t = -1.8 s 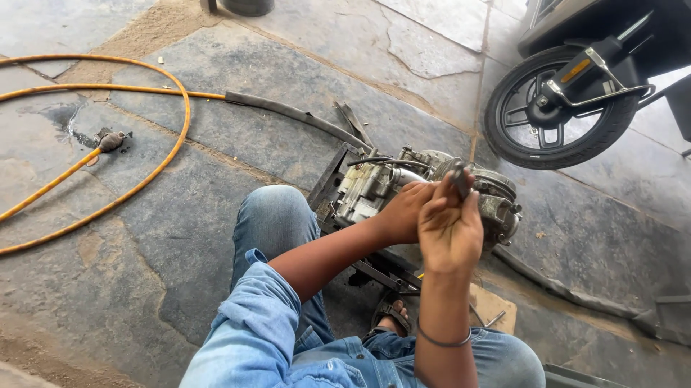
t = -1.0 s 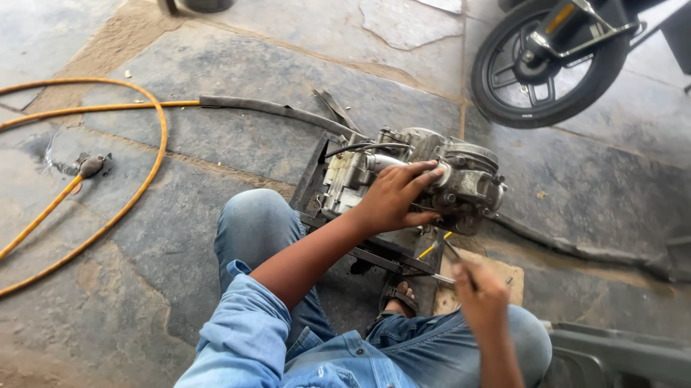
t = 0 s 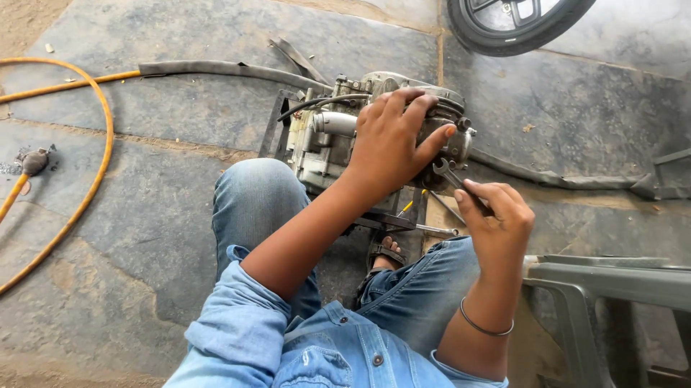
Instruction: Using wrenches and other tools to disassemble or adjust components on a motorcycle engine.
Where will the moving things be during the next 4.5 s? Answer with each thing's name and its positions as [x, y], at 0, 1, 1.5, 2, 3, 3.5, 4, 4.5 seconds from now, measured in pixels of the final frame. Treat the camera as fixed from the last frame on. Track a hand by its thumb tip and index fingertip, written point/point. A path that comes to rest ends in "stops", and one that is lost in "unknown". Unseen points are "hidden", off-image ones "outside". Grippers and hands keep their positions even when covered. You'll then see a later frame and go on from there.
steel open-ended wrench: [464, 189] [408, 188] [412, 175] [461, 219] [467, 190] [459, 193] [433, 205] [409, 177]
left hand: [447, 130]/[429, 95] [440, 125]/[434, 108] [410, 124]/[413, 104] [421, 154]/[425, 118] [415, 153]/[419, 123] [414, 158]/[421, 125] [413, 158]/[420, 124] [409, 156]/[417, 122]
right hand: [457, 191]/[467, 182] [421, 183]/[408, 185] [426, 172]/[406, 169] [467, 220]/[462, 217] [462, 196]/[474, 177] [454, 200]/[462, 185] [433, 192]/[420, 194] [426, 159]/[395, 164]

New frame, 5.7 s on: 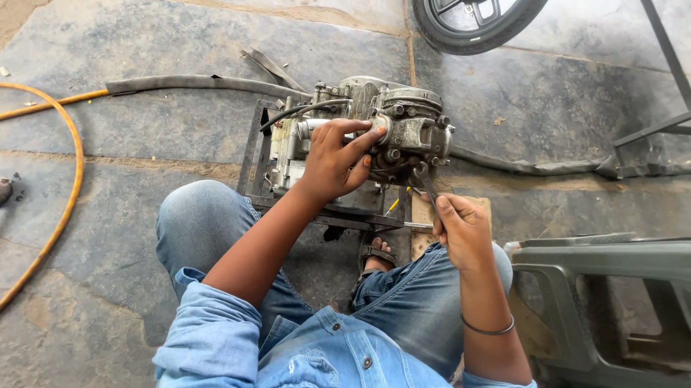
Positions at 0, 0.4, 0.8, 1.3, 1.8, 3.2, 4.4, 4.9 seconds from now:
steel open-ended wrench: [432, 195] [437, 189] [435, 179] [386, 177] [444, 214] [399, 197] [361, 238] [447, 224]
left hand: [365, 157]/[380, 128] [366, 158]/[379, 129] [364, 155]/[376, 130] [372, 153]/[384, 126] [376, 160]/[390, 129] [370, 153]/[381, 127] [369, 164]/[380, 135] [350, 126]/[353, 117]
right hand: [442, 198]/[426, 198] [444, 189]/[434, 194] [432, 177]/[435, 196] [393, 167]/[373, 169] [448, 223]/[435, 233] [420, 166]/[397, 185] [375, 211]/[365, 225] [449, 225]/[448, 214]

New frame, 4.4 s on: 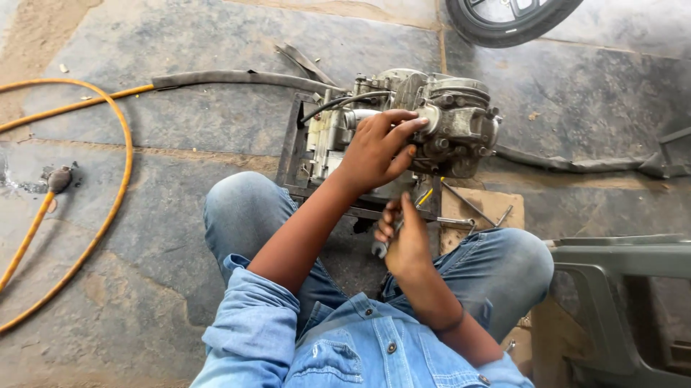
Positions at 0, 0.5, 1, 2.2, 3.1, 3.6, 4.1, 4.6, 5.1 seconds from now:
steel open-ended wrench: [395, 224] [485, 211] [484, 162] [473, 177] [486, 174] [476, 165] [466, 170] [472, 170] [479, 172]
left hand: [408, 149]/[421, 119] [389, 111]/[392, 102] [384, 99]/[383, 92] [386, 105]/[379, 96] [362, 111]/[349, 82] [367, 104]/[366, 86] [363, 110]/[368, 88] [365, 107]/[364, 92] [356, 105]/[347, 91]
right hand: [409, 198]/[399, 211] [487, 212]/[486, 200] [474, 161]/[484, 155] [482, 185]/[472, 195] [493, 181]/[484, 187] [489, 177]/[477, 188] [476, 183]/[466, 191] [477, 186]/[473, 198] [489, 193]/[484, 199]

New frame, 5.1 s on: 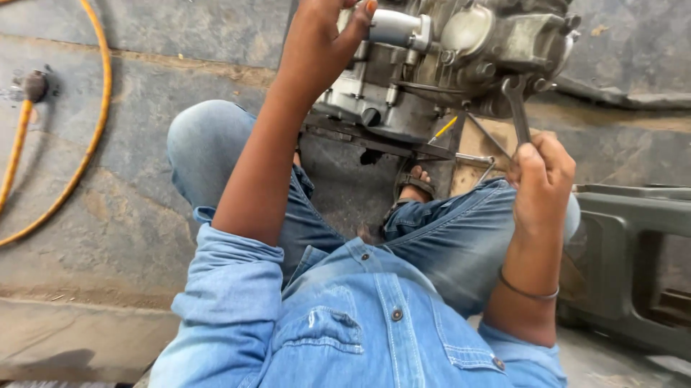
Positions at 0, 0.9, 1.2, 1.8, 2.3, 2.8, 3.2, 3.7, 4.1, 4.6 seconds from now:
steel open-ended wrench: [520, 122] [551, 147] [515, 147] [495, 139] [513, 135] [529, 114] [530, 117] [527, 166] [510, 143] [378, 165]
left hand: [369, 15]/outside [348, 7]/outside [387, 119]/[409, 55] [446, 157]/[465, 111] [313, 159]/[319, 129] [305, 166]/[305, 135] [462, 136]/[460, 72] [463, 106]/[447, 30] [409, 52]/[400, 22] [409, 46]/[396, 18]
right hand: [528, 151]/[519, 158] [516, 160]/[513, 142] [508, 150]/[543, 121] [484, 146]/[512, 132] [501, 139]/[518, 130] [511, 134]/[534, 120] [504, 138]/[527, 121] [536, 175]/[548, 154] [513, 156]/[524, 128] [381, 171]/[365, 160]

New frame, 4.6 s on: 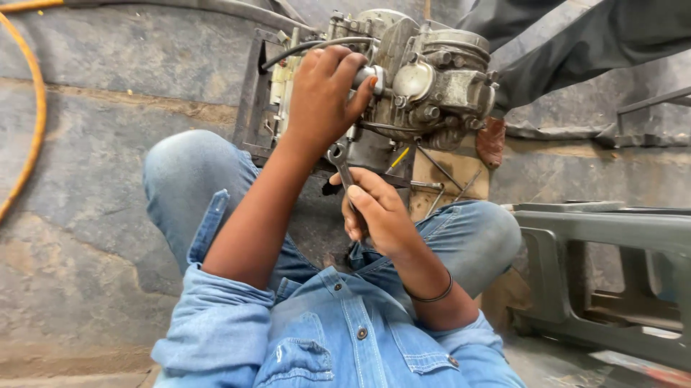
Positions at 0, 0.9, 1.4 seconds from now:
steel open-ended wrench: [349, 185] [456, 143] [422, 150]
left hand: [371, 81]/[360, 58] [370, 79]/[365, 54] [351, 94]/[346, 74]
right hand: [353, 190]/[336, 181] [447, 154]/[461, 131] [398, 175]/[439, 141]

